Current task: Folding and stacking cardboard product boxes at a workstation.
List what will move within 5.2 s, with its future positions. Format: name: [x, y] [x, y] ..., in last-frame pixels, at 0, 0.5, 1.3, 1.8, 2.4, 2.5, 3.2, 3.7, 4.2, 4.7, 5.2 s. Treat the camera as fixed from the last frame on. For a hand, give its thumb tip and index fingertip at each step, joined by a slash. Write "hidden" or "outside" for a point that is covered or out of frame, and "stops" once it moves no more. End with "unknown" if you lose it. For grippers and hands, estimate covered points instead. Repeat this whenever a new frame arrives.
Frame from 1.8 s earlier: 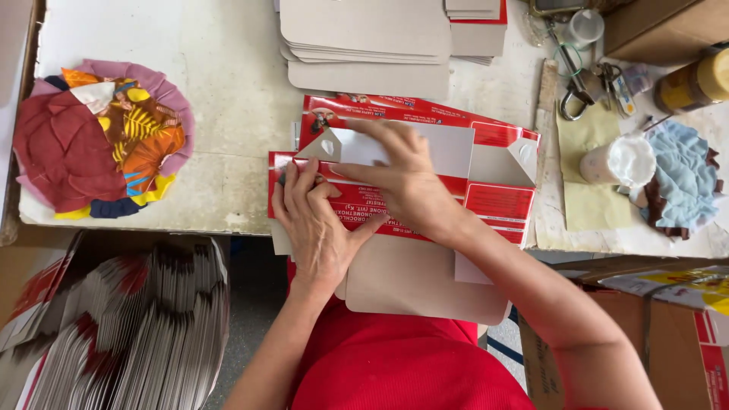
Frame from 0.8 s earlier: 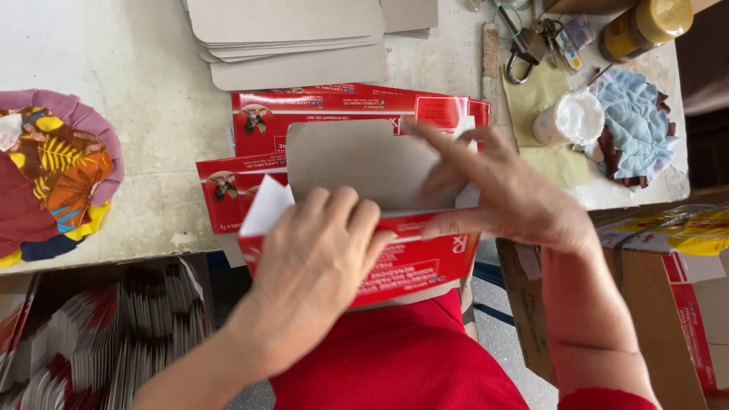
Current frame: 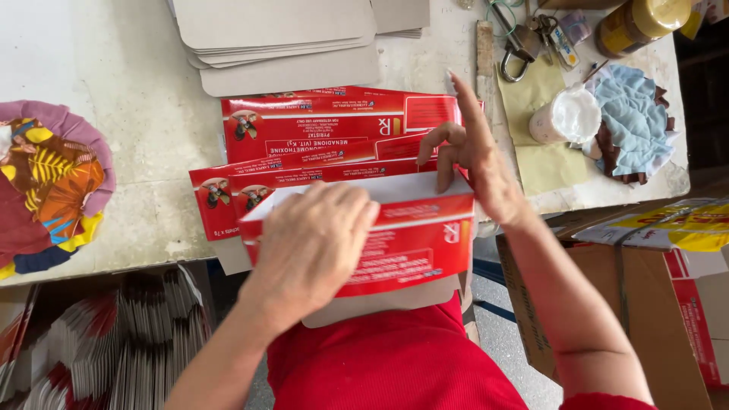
red and white cardboard product box: [370, 239] [342, 229] [233, 235] stops
red and white cardboard product box: [273, 20] [273, 20] [254, 18] [348, 215] [387, 216] [379, 218] [320, 224] [323, 222] [341, 219] [353, 213] [365, 216]
left hand: [370, 207]/[354, 211] [337, 184]/[336, 146] [356, 194]/[338, 145] [221, 176]/[205, 134] [287, 194]/[249, 138] [268, 195]/[247, 142] [188, 191]/[219, 148] [160, 207]/[207, 169] [262, 191]/[228, 139] [325, 227]/[234, 179] [336, 224]/[275, 170]
right hand: [474, 152]/[450, 75] [400, 134]/[390, 79] [355, 82]/[320, 24] [377, 206]/[427, 131] [528, 181]/[595, 92] [536, 184]/[585, 88] [424, 177]/[451, 101] [389, 177]/[431, 112] [401, 193]/[459, 132] [417, 191]/[488, 112] [506, 154]/[486, 132]

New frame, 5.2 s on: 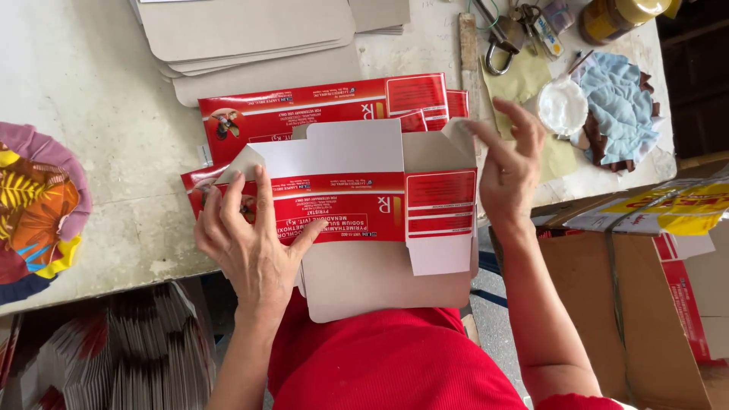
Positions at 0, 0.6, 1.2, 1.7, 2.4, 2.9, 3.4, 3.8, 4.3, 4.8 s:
red and white cardboard product box: [359, 214] [352, 218] [348, 214] [349, 235] [373, 246] [378, 232] [370, 258] [347, 237] [340, 229] [340, 229]
red and white cardboard product box: [248, 27] [248, 27] [248, 27] [248, 27] [248, 27] [248, 27] [248, 27] [248, 27] [248, 27] [237, 1]
left hand: [330, 225]/[263, 173] [327, 224]/[257, 188] [324, 229]/[252, 201] [328, 165]/[341, 101] [409, 257]/[385, 266] [407, 223]/[380, 222] [366, 234]/[355, 232] [311, 190]/[304, 141] [353, 177]/[320, 119] [349, 197]/[331, 144]
right hand: [496, 144]/[475, 123] [444, 146]/[425, 126] [378, 171]/[350, 152] [458, 196]/[555, 147] [370, 193]/[320, 102] [364, 174]/[315, 98] [469, 162]/[419, 115] [393, 139]/[396, 96] [400, 119]/[403, 63] [288, 46]/outside

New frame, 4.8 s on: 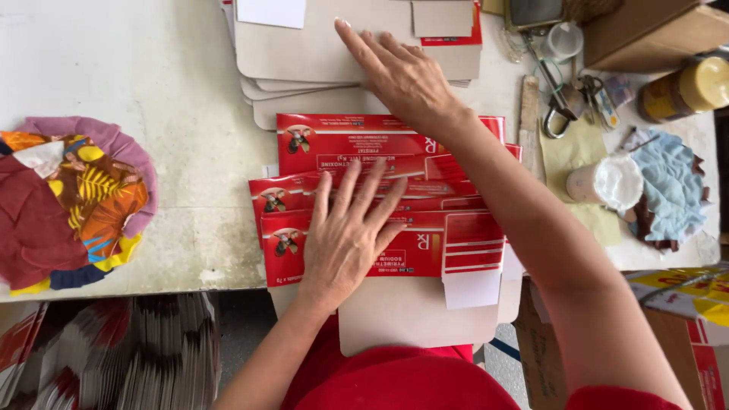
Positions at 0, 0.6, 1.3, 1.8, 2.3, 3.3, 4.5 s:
red and white cardboard product box: [342, 34] [366, 34] [457, 192] [488, 253] [383, 213] [385, 197] [412, 222]
left hand: [407, 224]/[399, 172] [401, 217]/[397, 171] [336, 191]/[315, 137] [346, 198]/[329, 144] [255, 179]/[296, 154] [365, 207]/[300, 151] [376, 231]/[315, 174]
right hand: [370, 76]/[349, 19] [418, 117]/[386, 67] [609, 212]/[712, 164] [659, 181]/outside [490, 170]/[547, 114] [460, 166]/[519, 120] [653, 170]/[629, 145]

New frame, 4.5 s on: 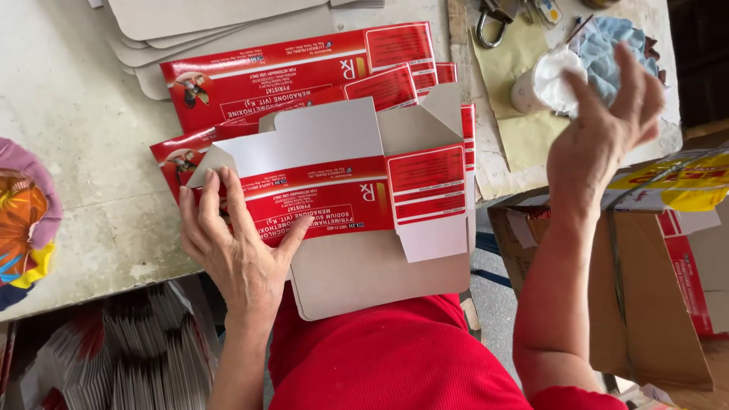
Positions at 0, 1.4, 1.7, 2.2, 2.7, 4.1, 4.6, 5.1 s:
red and white cardboard product box: [347, 205] [336, 217] [305, 223] [322, 239] [329, 249] [319, 227] [313, 235] [313, 235]
left hand: [316, 220]/[230, 174] [315, 222]/[242, 211] [306, 229]/[217, 211] [302, 157]/[310, 106] [363, 261]/[336, 264] [303, 179]/[285, 117] [333, 190]/[291, 128] [331, 187]/[291, 126]
right hand: [592, 101]/[563, 78] [279, 191]/[217, 172] [397, 167]/[382, 135] [470, 169]/[571, 104] [352, 205]/[287, 80] [375, 134]/[338, 77] unknown

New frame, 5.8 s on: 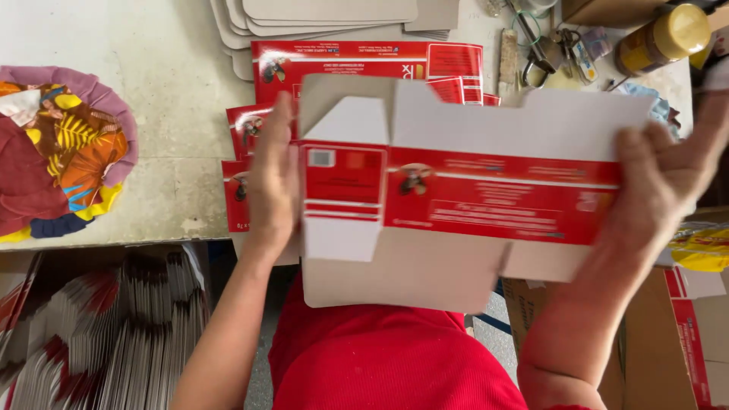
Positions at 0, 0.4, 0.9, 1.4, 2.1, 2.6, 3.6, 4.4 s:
red and white cardboard product box: [444, 194] [441, 204] [367, 197] [357, 202] [387, 189] [388, 199] [378, 200] [377, 209]
left hand: [301, 159]/[296, 126] [324, 162]/[311, 112] [268, 147]/[275, 133] [256, 195]/[259, 149] [349, 210]/[277, 151] [352, 210]/[285, 152] [349, 207]/[290, 182] [363, 220]/[337, 176]
right hand: [608, 136]/[699, 90] [611, 156]/[640, 80] [479, 141]/[510, 83] [450, 160]/[495, 117] [452, 161]/[522, 92] [623, 158]/[604, 122] [471, 136]/[458, 108] [457, 185]/[536, 144]

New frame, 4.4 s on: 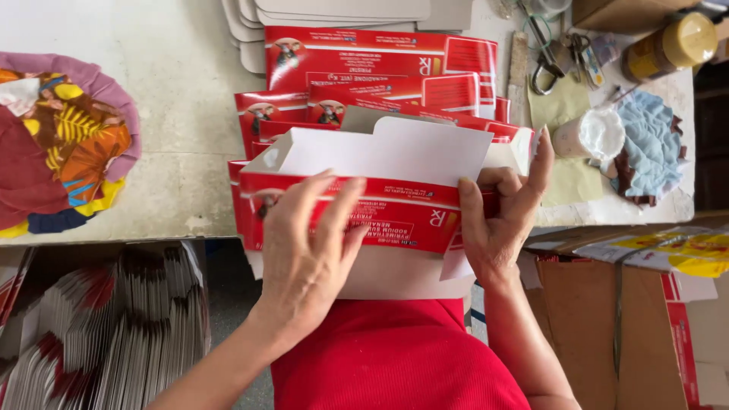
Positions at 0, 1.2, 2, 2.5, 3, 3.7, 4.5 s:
red and white cardboard product box: [382, 211] [415, 246] [356, 213] [366, 219] [366, 219] [366, 219] hidden
red and white cardboard product box: [342, 8] [342, 8] [342, 8] outside [374, 61] [445, 195] [362, 204]
left hand: [365, 221]/[341, 177] [435, 230]/[411, 223] [358, 195]/[348, 125] [380, 187]/[368, 133] [376, 186]/[367, 134] [310, 158]/[302, 112] [214, 166]/[247, 134]
right hand: [462, 187]/[544, 148] [430, 212]/[415, 98] [420, 149]/[402, 98] [388, 23]/outside unknown

